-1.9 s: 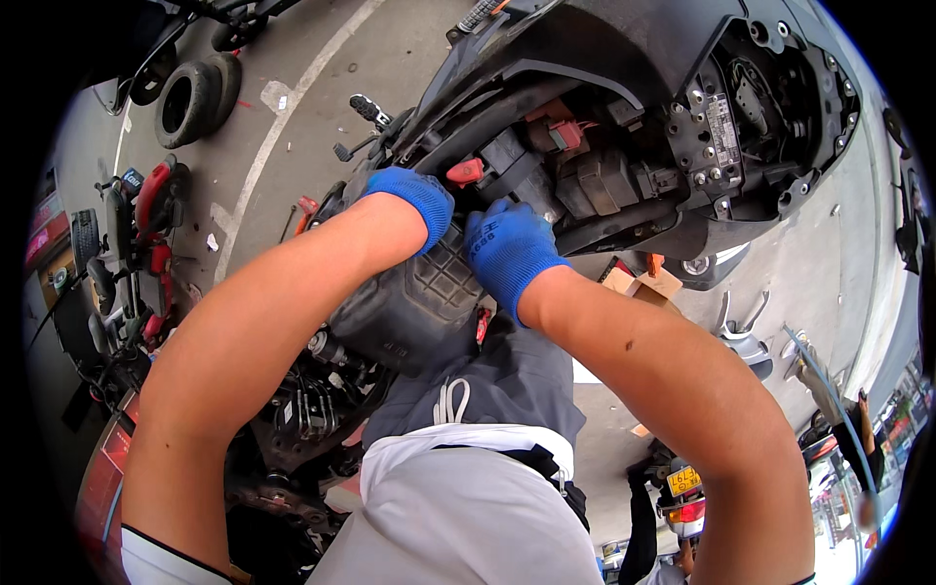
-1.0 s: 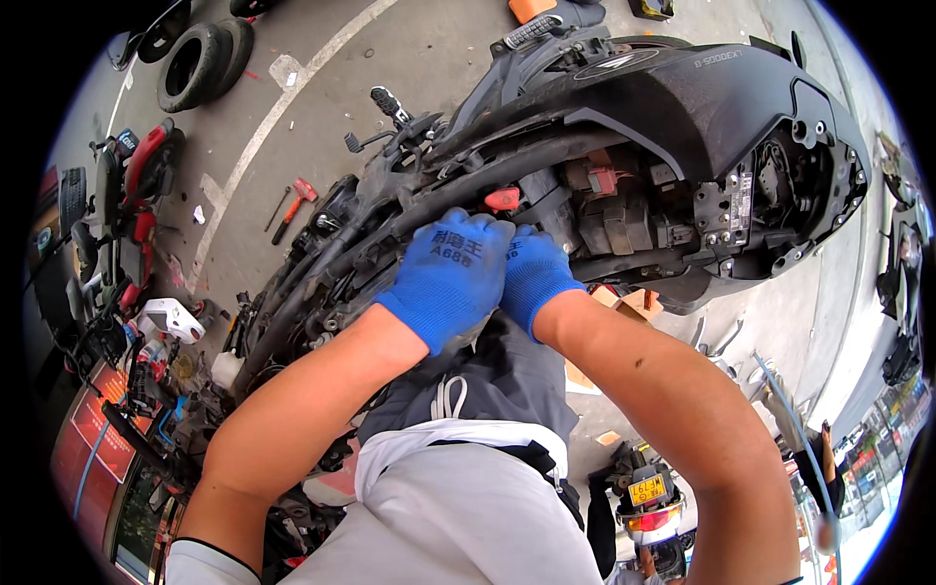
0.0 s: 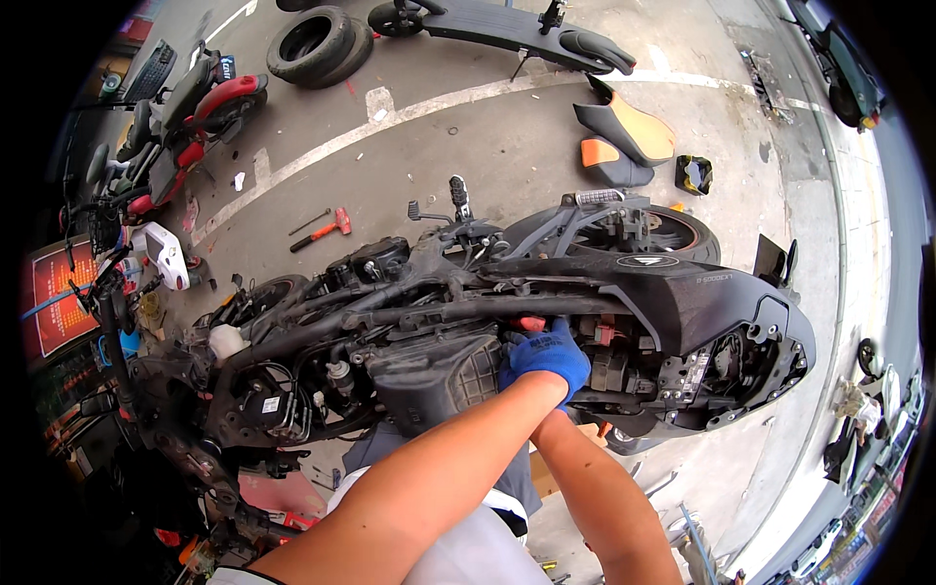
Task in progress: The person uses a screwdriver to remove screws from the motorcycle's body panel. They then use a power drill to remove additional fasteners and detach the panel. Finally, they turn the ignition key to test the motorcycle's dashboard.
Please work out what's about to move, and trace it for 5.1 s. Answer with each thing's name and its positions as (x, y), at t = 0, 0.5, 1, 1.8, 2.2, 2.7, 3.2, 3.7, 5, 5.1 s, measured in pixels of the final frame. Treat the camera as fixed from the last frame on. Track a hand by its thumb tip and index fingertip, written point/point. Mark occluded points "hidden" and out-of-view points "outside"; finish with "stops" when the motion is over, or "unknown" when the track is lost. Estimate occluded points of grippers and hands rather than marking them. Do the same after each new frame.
long green-handled screwdriver: hidden hidden hidden hidden (427, 410) (488, 360) (472, 427) (418, 440) hidden hidden
left hand: (573, 352)/(556, 316) (468, 327)/(467, 315) (475, 321)/(476, 307) (467, 331)/(459, 307) (469, 436)/(464, 431) (479, 377)/(479, 377) (476, 444)/(469, 441) (401, 507)/(391, 481) (508, 367)/(497, 358) (507, 362)/(496, 353)
right hand: (507, 378)/(507, 363) (507, 365)/(514, 360) (496, 364)/(505, 358) (522, 352)/(527, 344) (587, 344)/(587, 336) (585, 331)/(575, 323) (568, 351)/(571, 345) (507, 358)/(514, 352) (488, 381)/(497, 361) (487, 381)/(496, 361)

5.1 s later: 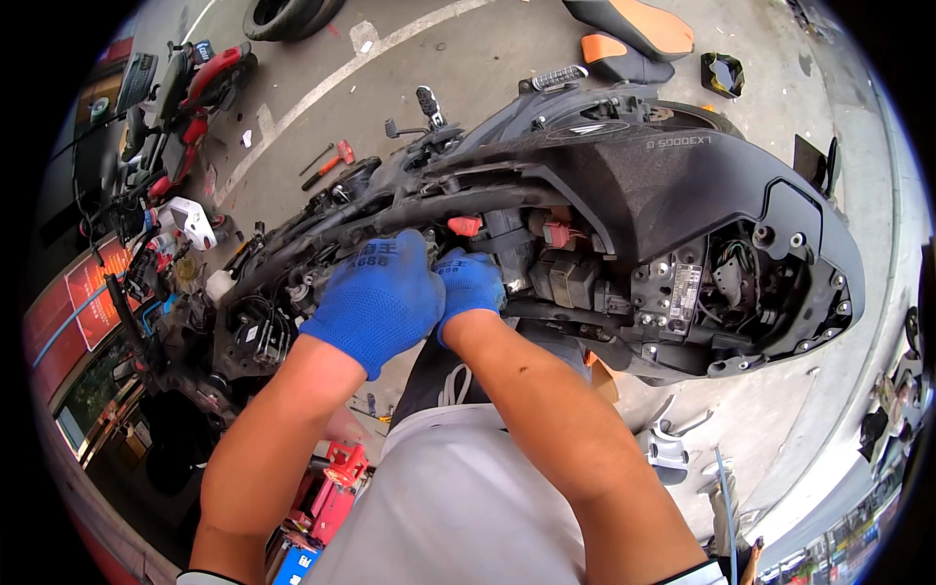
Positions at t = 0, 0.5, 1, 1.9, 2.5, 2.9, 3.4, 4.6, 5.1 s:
left hand: (417, 272)/(406, 263) (410, 271)/(401, 258) (418, 266)/(408, 254) (430, 271)/(416, 260) (437, 263)/(426, 247) (437, 251)/(424, 252) (406, 249)/(394, 241) (409, 274)/(401, 259) (408, 275)/(398, 262)
right hand: (445, 296)/(458, 273) (447, 295)/(460, 271) (444, 290)/(457, 268) (448, 293)/(456, 270) (447, 290)/(458, 269) (463, 308)/(474, 295) (465, 303)/(471, 279) (455, 291)/(456, 274) (454, 289)/(456, 274)

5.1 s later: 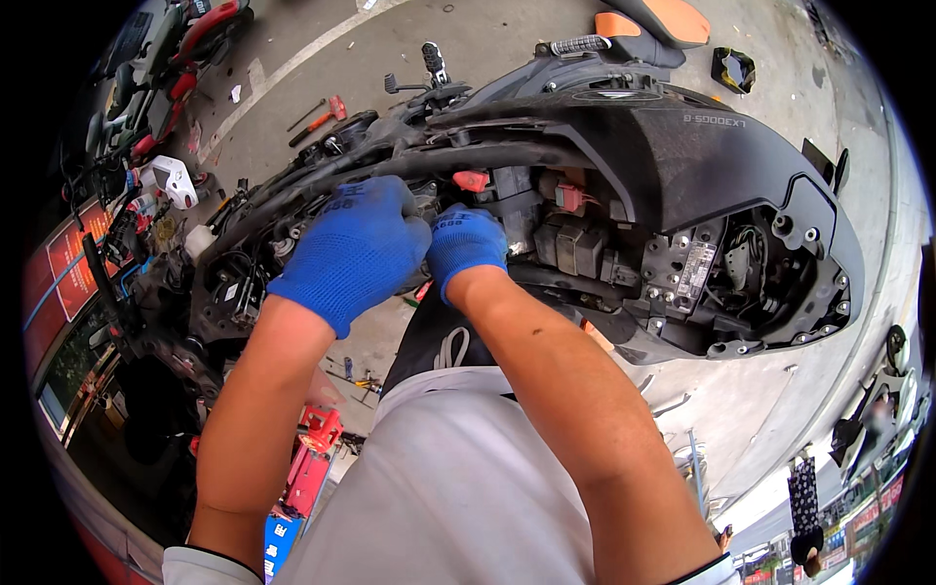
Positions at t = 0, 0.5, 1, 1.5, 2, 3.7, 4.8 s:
left hand: (412, 226)/(399, 212) (414, 231)/(403, 219) (420, 236)/(409, 218) (416, 229)/(404, 217) (439, 242)/(424, 227) (433, 204)/(431, 216) (447, 229)/(437, 227)
right hand: (451, 248)/(453, 232) (448, 254)/(450, 234) (455, 246)/(456, 232) (446, 243)/(451, 226) (443, 244)/(450, 226) (459, 237)/(461, 227) (454, 267)/(462, 256)

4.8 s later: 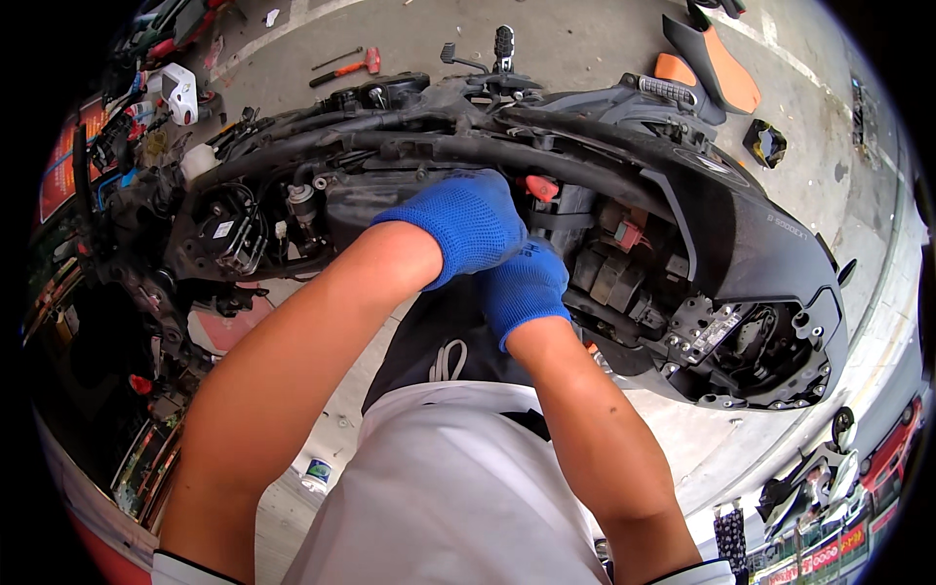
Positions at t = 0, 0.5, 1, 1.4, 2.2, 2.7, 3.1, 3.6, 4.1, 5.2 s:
long green-handled screwdriver: hidden (401, 238) (360, 180) (428, 351) (382, 325) (403, 311) stops
red-handled needle-nose pliers: hidden (610, 236) (353, 244) (372, 298) (397, 361) (390, 312) stops
ignition key with orange fob: hidden hidden hidden hidden hidden hidden hidden (163, 350) (132, 320) (139, 317)
left hand: (504, 230)/(489, 223) (297, 371)/(301, 302) (279, 332)/(280, 320) (427, 407)/(426, 412) (365, 372)/(368, 378) (348, 401)/(352, 408) (363, 400)/(370, 406) (446, 412)/(455, 413) (474, 415)/(482, 412) (436, 420)/(443, 414)
right hand: (483, 264)/(491, 255) (578, 330)/(572, 319) (300, 373)/(290, 358) (459, 293)/(466, 275) (605, 358)/(607, 365) (605, 288)/(607, 292) (568, 339)/(572, 327) (180, 311)/(178, 290) (142, 279)/(137, 267) (148, 278)/(146, 260)

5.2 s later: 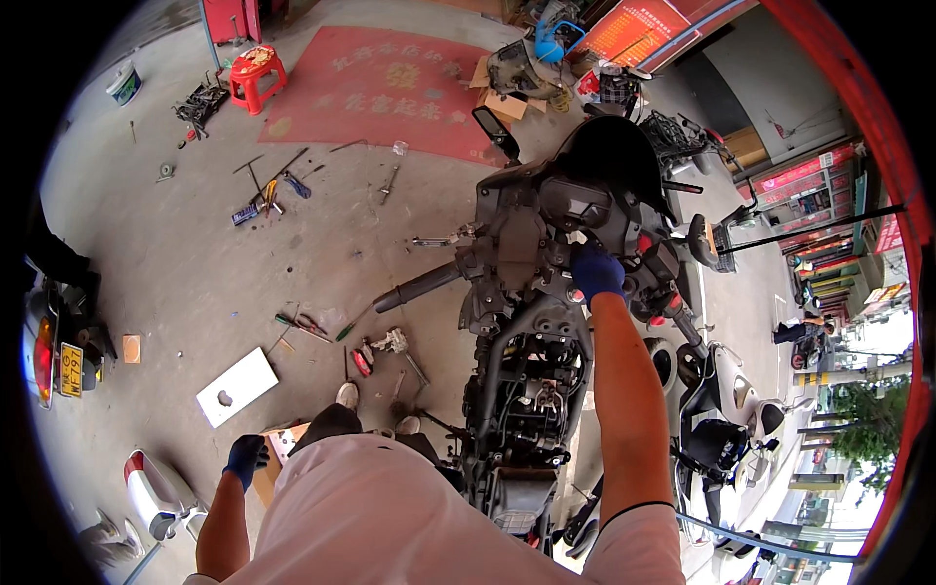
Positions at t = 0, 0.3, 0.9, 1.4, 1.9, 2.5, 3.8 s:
left hand: (260, 438)/(263, 441) (262, 436)/(266, 440) (254, 365)/(252, 368) (307, 336)/(307, 338) (248, 426)/(250, 430) (238, 426)/(235, 429) (507, 413)/(529, 420)
right hand: (580, 249)/(587, 251) (575, 267)/(590, 257) (609, 475)/(612, 479) (590, 519)/(591, 517) (596, 275)/(613, 273) (536, 475)/(537, 473) (462, 505)/(468, 497)

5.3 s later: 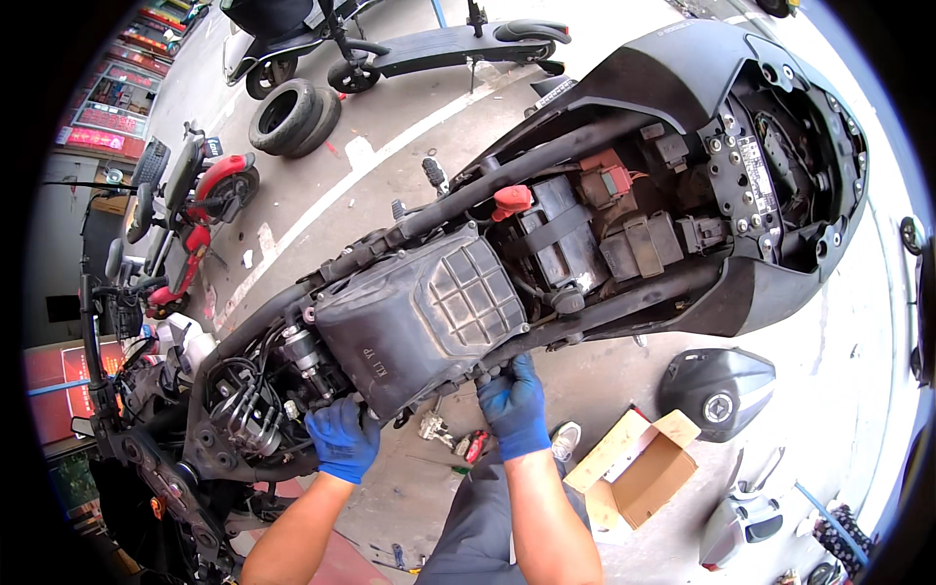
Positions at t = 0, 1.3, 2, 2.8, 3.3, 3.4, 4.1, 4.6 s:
left hand: (367, 415)/(353, 397) (374, 450)/(353, 423) (307, 583)/(316, 575) stops
right hand: (525, 351)/(512, 340) (382, 427)/(377, 418) (193, 487)/(194, 478) (135, 369)/(112, 354) (140, 359)/(112, 351) (142, 359)/(114, 349) (136, 362)/(111, 351) (137, 368)/(105, 349)

